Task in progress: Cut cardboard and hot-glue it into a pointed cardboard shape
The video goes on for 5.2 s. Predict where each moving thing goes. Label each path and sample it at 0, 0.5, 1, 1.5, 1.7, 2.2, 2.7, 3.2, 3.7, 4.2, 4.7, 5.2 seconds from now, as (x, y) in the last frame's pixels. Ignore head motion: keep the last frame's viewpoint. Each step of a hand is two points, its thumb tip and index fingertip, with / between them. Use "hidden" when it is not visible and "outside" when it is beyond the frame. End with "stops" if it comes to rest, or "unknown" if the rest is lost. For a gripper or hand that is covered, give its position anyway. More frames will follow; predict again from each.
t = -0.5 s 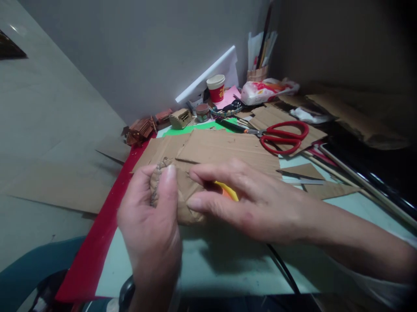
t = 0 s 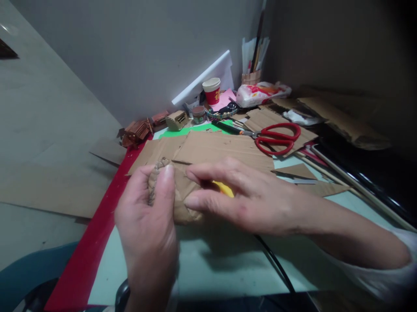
pointed cardboard model: (179, 192) (178, 194) (175, 202) (173, 204) (172, 205) (171, 202) (167, 194) (167, 218) (176, 218) (165, 195) stops
right hand: (188, 197)/(213, 204) (189, 199)/(212, 204) (186, 206)/(211, 211) (183, 211)/(207, 218) (183, 212)/(207, 216) (182, 212)/(209, 218) (180, 203)/(210, 207) (176, 223)/(213, 216) (183, 220)/(215, 208) (177, 202)/(206, 198) (174, 192)/(207, 200) (170, 197)/(199, 209)

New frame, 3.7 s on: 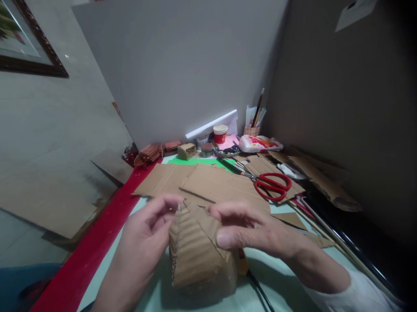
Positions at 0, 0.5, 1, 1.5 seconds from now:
pointed cardboard model: (197, 249) (193, 227) stops
left hand: (194, 214)/(185, 209) (191, 226)/(184, 209) (203, 239)/(184, 204) (203, 236)/(188, 205)
right hand: (212, 250)/(228, 245) (209, 236)/(223, 235) (205, 227)/(223, 237) (201, 230)/(217, 243)

